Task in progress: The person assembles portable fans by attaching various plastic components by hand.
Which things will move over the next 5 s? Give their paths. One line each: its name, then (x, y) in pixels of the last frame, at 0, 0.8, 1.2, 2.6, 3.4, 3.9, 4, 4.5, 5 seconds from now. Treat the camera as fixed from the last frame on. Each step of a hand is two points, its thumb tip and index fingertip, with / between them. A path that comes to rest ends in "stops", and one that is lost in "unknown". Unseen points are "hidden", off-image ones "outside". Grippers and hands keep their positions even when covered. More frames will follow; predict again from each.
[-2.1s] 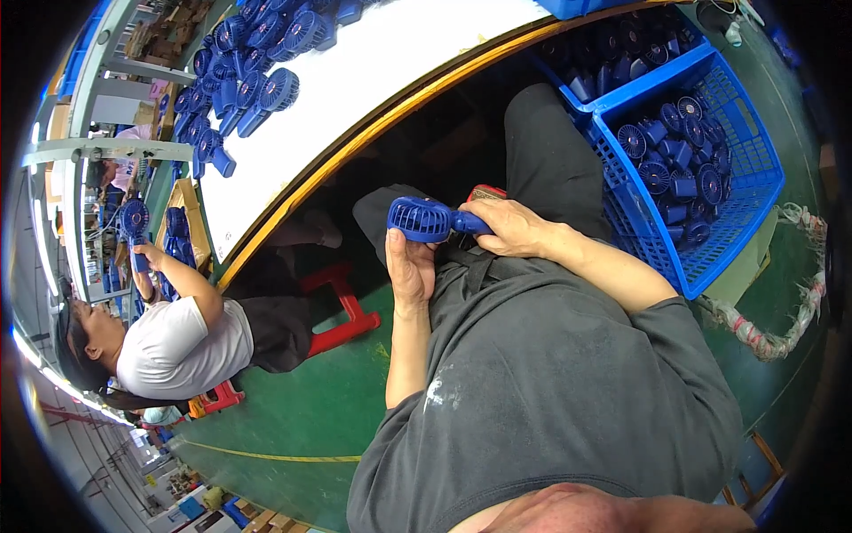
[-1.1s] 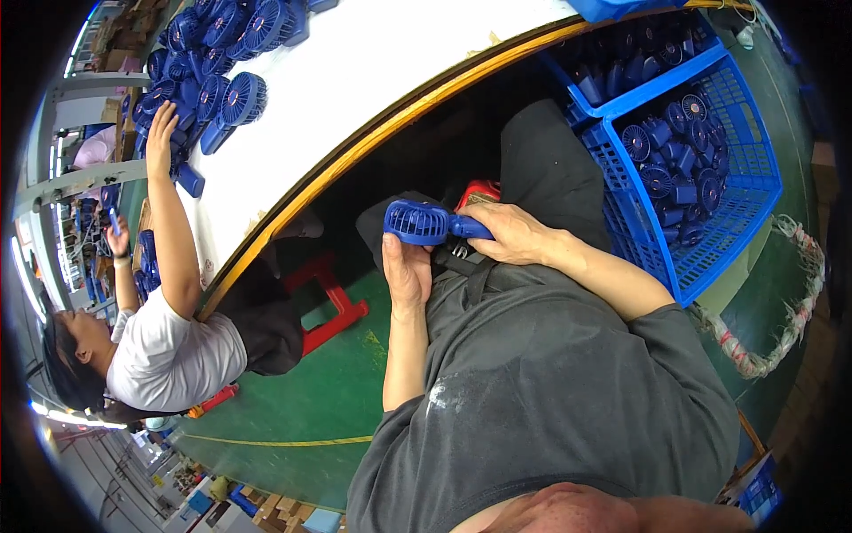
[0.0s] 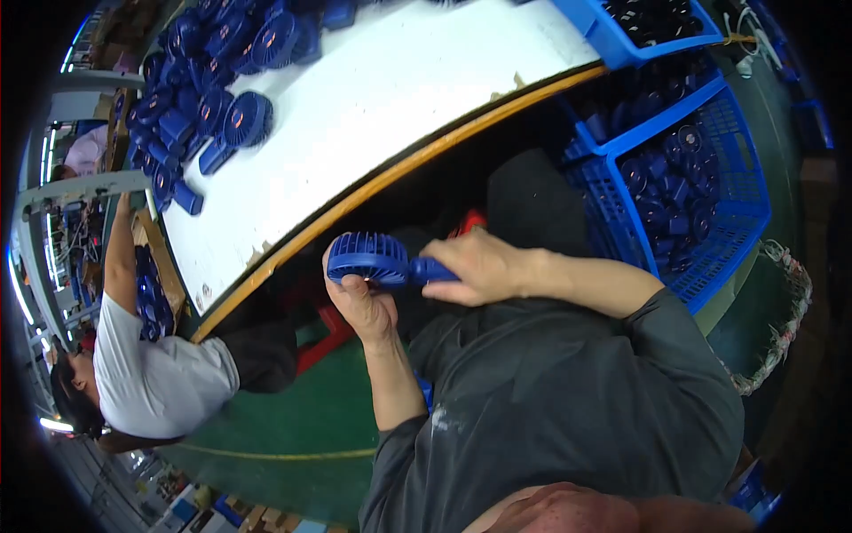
blue handheld fan: (383, 263) (315, 235) (327, 193) (309, 235) (341, 207) (337, 204) (338, 203) (388, 167) (519, 147)
small black plastic clip: hidden hidden hidden (343, 229) (371, 215) (375, 214) (376, 214) hidden hidden
left hand: (340, 285)/(347, 238) (420, 260)/(412, 232) (427, 193)/(407, 176) (330, 244)/(407, 204) (343, 218)/(382, 176) (350, 211)/(390, 173) (351, 212)/(392, 174) (464, 259)/(362, 176) (444, 233)/(439, 196)
right hand: (432, 294)/(430, 262) outside outside (375, 221)/(342, 208) (407, 254)/(361, 196) (404, 252)/(359, 195) (405, 252)/(360, 193) (431, 256)/(411, 221) (487, 195)/(448, 162)

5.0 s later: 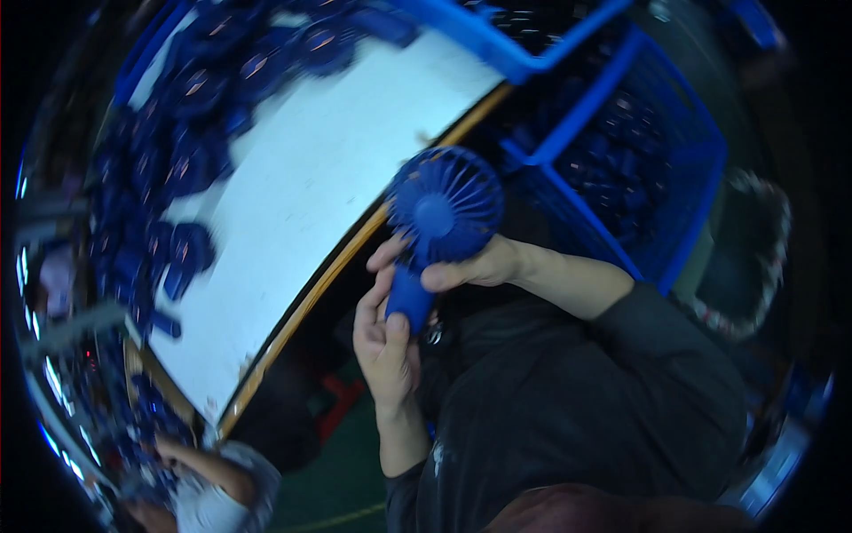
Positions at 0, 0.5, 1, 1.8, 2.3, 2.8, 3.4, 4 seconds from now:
blue handheld fan: (435, 233) (625, 147) (622, 134) hidden hidden hidden hidden hidden
blue handheld fan: (186, 257) (186, 257) (197, 271) (355, 252) (299, 280) (295, 293) (323, 276) (315, 272)
small black plastic clip: hidden hidden hidden hidden hidden (353, 270) (345, 286) (374, 262)
left hand: (398, 318)/(386, 275) (188, 294)/(163, 278) (208, 290)/(188, 284) (388, 311)/(393, 229) (383, 293)/(370, 279) (361, 282)/(349, 253) (305, 286)/(368, 231) (345, 278)/(371, 226)
right hand: (423, 281)/(380, 253) (617, 172)/(629, 158) (584, 156)/(586, 144) (412, 268)/(437, 237) outside (387, 270)/(348, 258) (379, 305)/(329, 271) (390, 300)/(344, 233)

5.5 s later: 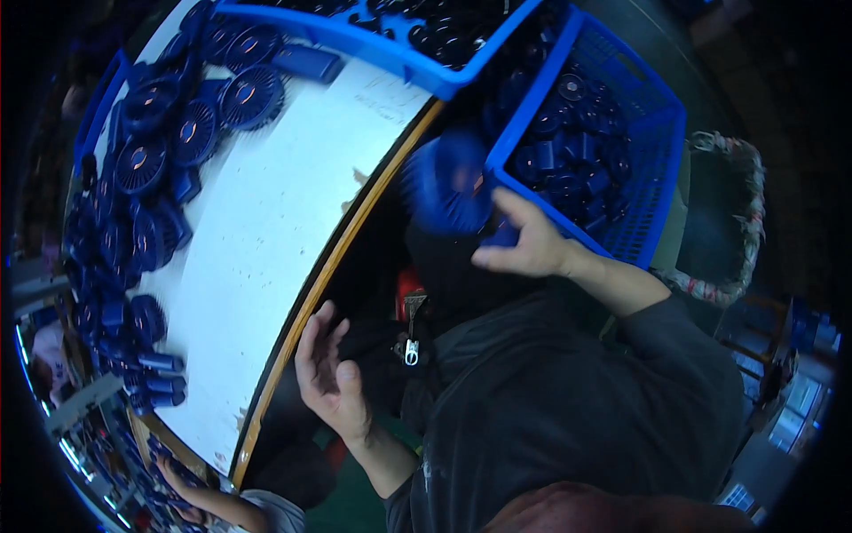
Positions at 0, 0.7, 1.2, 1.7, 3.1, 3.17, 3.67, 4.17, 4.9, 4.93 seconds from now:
blue handheld fan: (459, 193) (565, 140) hidden hidden hidden hidden hidden hidden hidden hidden
blue handheld fan: hidden (144, 403) (154, 397) (233, 404) (263, 365) (261, 370) (249, 364) (261, 363) stops
small black plastic clip: hidden hidden hidden hidden (320, 1) (278, 110) (309, 332) (290, 358) (307, 342) (312, 340)
left hand: (350, 365)/(312, 315) (189, 390)/(171, 396) (154, 385)/(160, 406) (259, 392)/(249, 371) (348, 331)/(326, 318) (340, 327)/(316, 318) (334, 336)/(311, 321) (261, 379)/(306, 301) (294, 361)/(309, 305) (310, 355)/(317, 302)
right hand: (478, 264)/(467, 209) (581, 136)/(589, 128) (458, 223)/(442, 208) (354, 377)/(312, 343) outside (309, 100)/(280, 98) (329, 337)/(306, 322) (322, 352)/(274, 348) (345, 365)/(281, 320) (346, 366)/(282, 318)

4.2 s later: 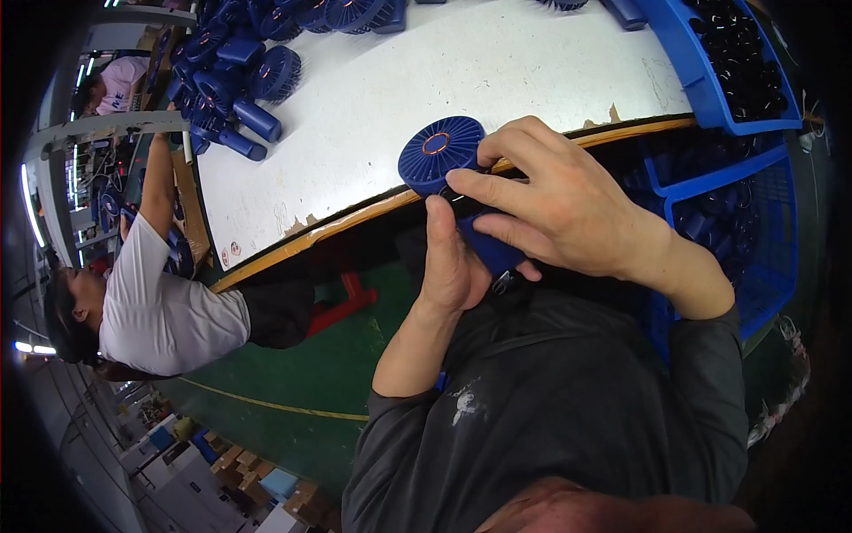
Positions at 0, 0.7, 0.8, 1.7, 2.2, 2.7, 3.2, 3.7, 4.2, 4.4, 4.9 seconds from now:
blue handheld fan: (458, 180) (455, 186) (447, 185) (628, 196) (732, 217) hidden hidden hidden hidden hidden hidden
blue handheld fan: (221, 132) (221, 132) (221, 132) (221, 132) (221, 132) (219, 141) (328, 184) (472, 188) (454, 185) (436, 180) (435, 173)
small black plastic clip: (462, 200) (489, 200) (497, 202) hidden hidden hidden hidden hidden hidden hidden hidden
small black plastic clip: hidden hidden hidden hidden hidden hidden hidden hidden (665, 4) outside (508, 193)
left hand: (408, 196)/(507, 165) (462, 206)/(504, 171) (484, 213)/(509, 174) (553, 269)/(556, 243) (242, 175)/(229, 165) (221, 133)/(218, 150) (355, 195)/(343, 162) (427, 200)/(517, 165) (509, 279)/(515, 233) (510, 253)/(503, 222) (505, 208)/(498, 174)
right hand: (494, 219)/(461, 178) (498, 248)/(490, 161) (499, 249)/(493, 160) (599, 242)/(576, 201) (724, 217)/(727, 224) (709, 211)/(708, 203) (525, 255)/(517, 203) (483, 275)/(502, 237) (677, 11)/outside outside (529, 209)/(513, 169)

